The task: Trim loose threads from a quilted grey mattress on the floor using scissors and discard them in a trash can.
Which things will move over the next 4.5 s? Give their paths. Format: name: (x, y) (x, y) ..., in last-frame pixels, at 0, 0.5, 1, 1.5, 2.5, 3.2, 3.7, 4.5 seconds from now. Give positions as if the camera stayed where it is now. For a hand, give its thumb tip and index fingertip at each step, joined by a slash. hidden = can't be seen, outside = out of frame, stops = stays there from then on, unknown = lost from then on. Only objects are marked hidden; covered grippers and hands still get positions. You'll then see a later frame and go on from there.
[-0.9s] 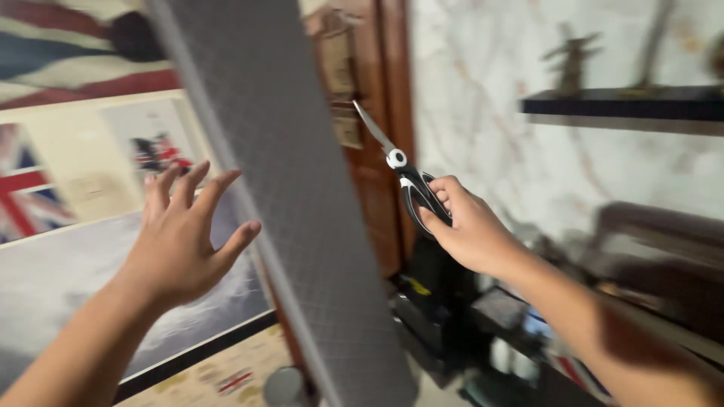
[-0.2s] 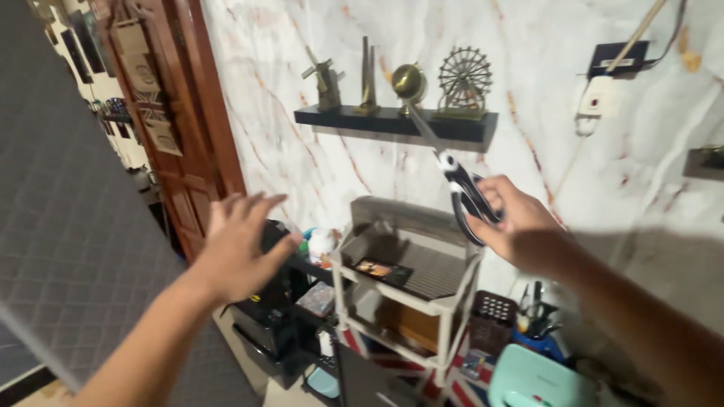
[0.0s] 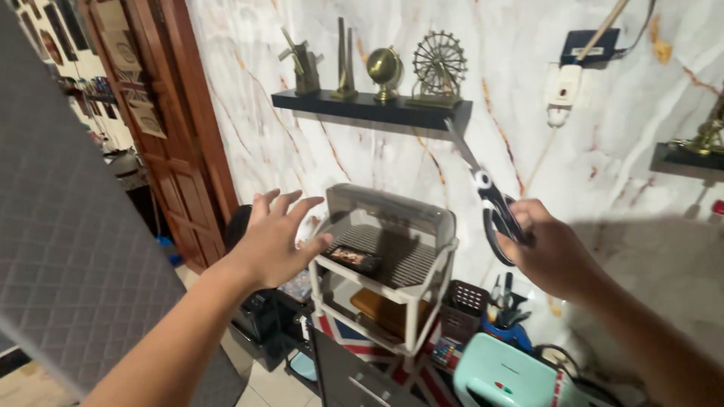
black and white scissors: (488, 192) (492, 244) (439, 202) (466, 256) (435, 293) hidden hidden hidden
left hand: (328, 240)/(318, 199) (331, 247)/(321, 213) (342, 252)/(333, 225) (391, 294)/(383, 264) (393, 293)/(380, 272) (390, 291)/(377, 274) (388, 286)/(372, 270) (315, 250)/(294, 246)
right hand: (497, 239)/(508, 213) (513, 275)/(516, 257) (458, 223)/(466, 208) (490, 266)/(495, 253) (439, 281)/(437, 281) (434, 310)/(432, 308) (429, 299)/(425, 298) (380, 212)/(368, 204)

